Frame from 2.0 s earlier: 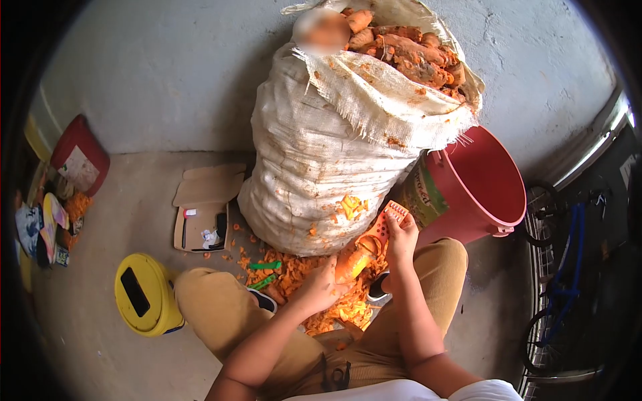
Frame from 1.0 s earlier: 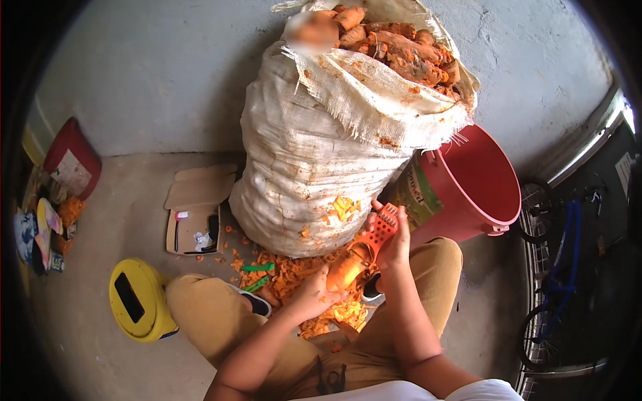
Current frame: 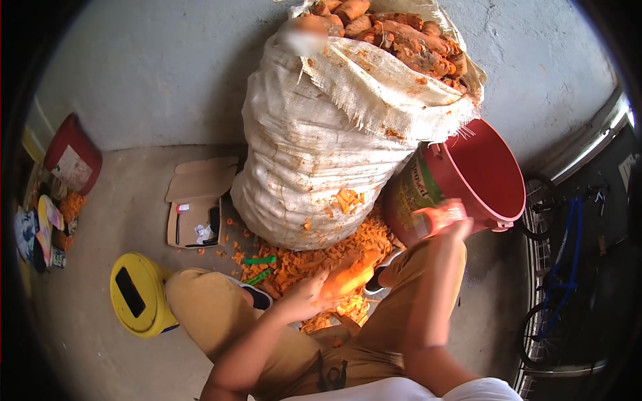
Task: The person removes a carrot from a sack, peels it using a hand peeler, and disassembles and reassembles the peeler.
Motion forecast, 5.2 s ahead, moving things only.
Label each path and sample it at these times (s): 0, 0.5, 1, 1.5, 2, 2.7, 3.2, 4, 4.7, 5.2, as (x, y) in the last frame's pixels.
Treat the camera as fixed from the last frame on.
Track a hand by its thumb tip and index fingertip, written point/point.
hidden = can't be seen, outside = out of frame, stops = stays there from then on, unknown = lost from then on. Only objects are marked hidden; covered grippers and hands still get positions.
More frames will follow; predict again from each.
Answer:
orange plastic hand peeler: (438, 218) (392, 226) (388, 232) (365, 249) (350, 253) (351, 258) (353, 259) stops
partly peeled carrot: (350, 277) (332, 268) hidden hidden hidden hidden hidden hidden hidden hidden
metal peeler blade: (369, 251) (369, 248) (361, 247) hidden hidden (330, 231) (327, 229) (345, 236) (344, 238) hidden
left hand: (341, 303)/(336, 275) (320, 289)/(315, 269) (332, 254)/(328, 255) (343, 239)/(349, 245) (349, 242)/(347, 254) (332, 225)/(342, 232) (335, 235)/(331, 227) (338, 239)/(332, 241) (340, 242)/(333, 243) (338, 247)/(334, 248)
right hand: (472, 214)/(451, 198) (428, 203)/(402, 205) (417, 214)/(400, 210) (394, 218)/(395, 207) (355, 240)/(357, 240) (354, 239)/(353, 242) (354, 238)/(351, 240) (355, 233)/(350, 239) (352, 237)/(350, 236) (343, 260)/(348, 239)

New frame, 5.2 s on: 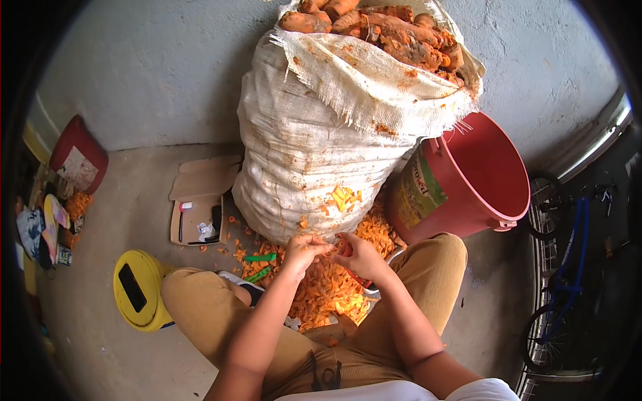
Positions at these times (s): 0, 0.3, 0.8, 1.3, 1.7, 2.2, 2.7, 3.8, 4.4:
orange plastic hand peeler: (348, 261) (345, 254) (344, 253) (346, 270) (347, 266) (330, 257) stops
left hand: (330, 245)/(326, 246) (330, 245)/(327, 248) (331, 246)/(327, 248) (331, 242)/(326, 241) (335, 237)/(339, 238) (326, 234)/(326, 230) (326, 235)/(325, 236) stops
right hand: (334, 259)/(341, 237) (334, 261)/(341, 237) (334, 261)/(340, 238) (336, 242)/(335, 235) (349, 228)/(347, 230) (334, 237)/(340, 236) (334, 242)/(342, 247) (337, 247)/(343, 249) (340, 234)/(346, 226)

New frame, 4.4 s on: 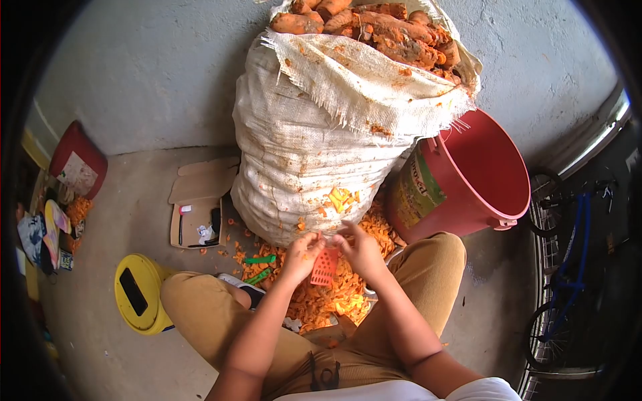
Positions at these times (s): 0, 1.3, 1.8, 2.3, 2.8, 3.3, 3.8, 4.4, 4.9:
orange plastic hand peeler: (325, 264) (355, 223) (354, 221) (344, 232) (347, 225) (346, 223) (335, 221) (356, 215) (339, 229)
metal peeler blade: hidden (328, 241) (333, 244) (335, 256) hidden hidden hidden hidden hidden
left hand: (324, 239)/(324, 241) (333, 245)/(340, 245) (338, 247)/(342, 242) (342, 265)/(342, 254) (338, 252)/(338, 248) (336, 253)/(335, 245) (333, 261)/(332, 255) (338, 247)/(339, 251) (326, 241)/(323, 230)
right hand: (336, 237)/(343, 228) (354, 225)/(349, 219) (355, 224)/(350, 220) (349, 229)/(340, 225) (351, 226)/(342, 222) (350, 225)/(340, 223) (336, 231)/(337, 219) (353, 223)/(349, 217) (339, 233)/(337, 231)

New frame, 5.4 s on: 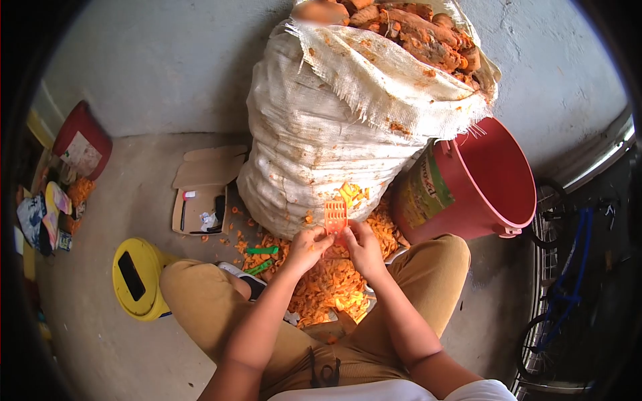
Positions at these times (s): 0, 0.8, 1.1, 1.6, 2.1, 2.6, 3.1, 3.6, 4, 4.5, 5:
orange plastic hand peeler: (336, 220) (328, 225) (327, 225) (328, 224) (320, 220) (315, 212) (315, 208) stops
left hand: (332, 235)/(334, 236) (323, 236)/(316, 241) (322, 237)/(314, 242) (323, 235)/(315, 244) (318, 231)/(319, 240) (314, 221)/(317, 230) (318, 219)/(318, 229) (317, 217)/(317, 228) (318, 218)/(318, 227) (319, 220)/(318, 230) (320, 222)/(322, 231)
right hand: (345, 229)/(346, 225) (324, 260)/(326, 257) (327, 260)/(325, 259) (327, 261)/(326, 258) (325, 254)/(328, 248) (343, 235)/(344, 241) (338, 236)/(337, 244) (336, 238)/(334, 245) (334, 239)/(331, 248) stops

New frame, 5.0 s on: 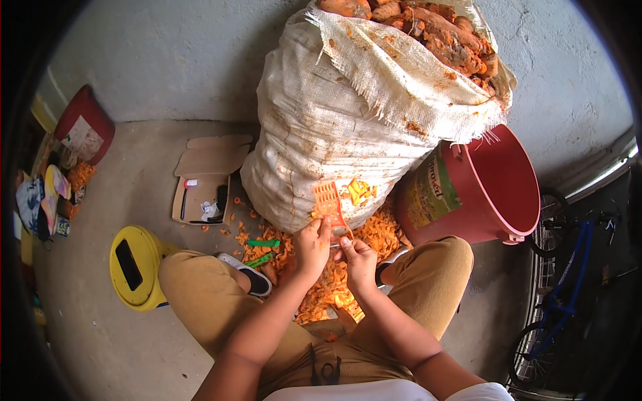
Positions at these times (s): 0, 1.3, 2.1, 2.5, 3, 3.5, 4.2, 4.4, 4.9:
orange plastic hand peeler: (328, 205) (361, 227) (366, 222) (372, 219) (358, 222) (341, 216) stops
metal peeler blade: (334, 246) (347, 250) (340, 230) (337, 231) hidden hidden hidden hidden hidden
left hand: (329, 219)/(330, 228) (341, 242)/(344, 231) (341, 236)/(343, 236) (345, 237)/(350, 235) (339, 230)/(342, 235) (336, 228)/(335, 236) (334, 227)/(329, 234) (335, 226)/(331, 235) (332, 224)/(327, 232)
right hand: (344, 238)/(341, 250) (366, 220)/(362, 224) (367, 221)/(367, 216) (372, 220)/(370, 217) (361, 220)/(356, 223) (335, 254)/(341, 243) (331, 253)/(332, 247) (331, 252)/(333, 249) (331, 258)/(331, 250)

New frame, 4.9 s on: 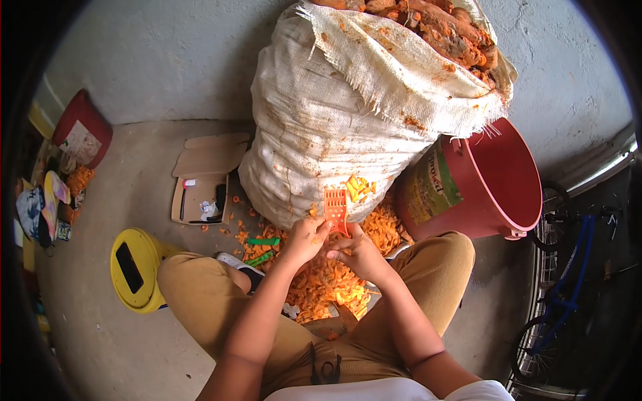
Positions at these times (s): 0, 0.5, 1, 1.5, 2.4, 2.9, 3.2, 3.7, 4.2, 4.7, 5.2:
left hand: (329, 223)/(325, 230) (326, 223)/(324, 230) (325, 222)/(322, 230) (325, 221)/(321, 234) (327, 221)/(327, 230) (326, 219)/(329, 231) (331, 228)/(333, 227) (331, 233)/(333, 219) (333, 240)/(335, 224) (337, 237)/(337, 239) (338, 235)/(336, 241)
right hand: (330, 257)/(329, 249) (339, 246)/(337, 238) (340, 246)/(340, 241) (338, 250)/(337, 243) (334, 247)/(334, 239) (334, 248)/(334, 240) (337, 245)/(336, 239) (356, 224)/(350, 226) (348, 231)/(342, 239) (348, 230)/(342, 230) (347, 231)/(341, 232)

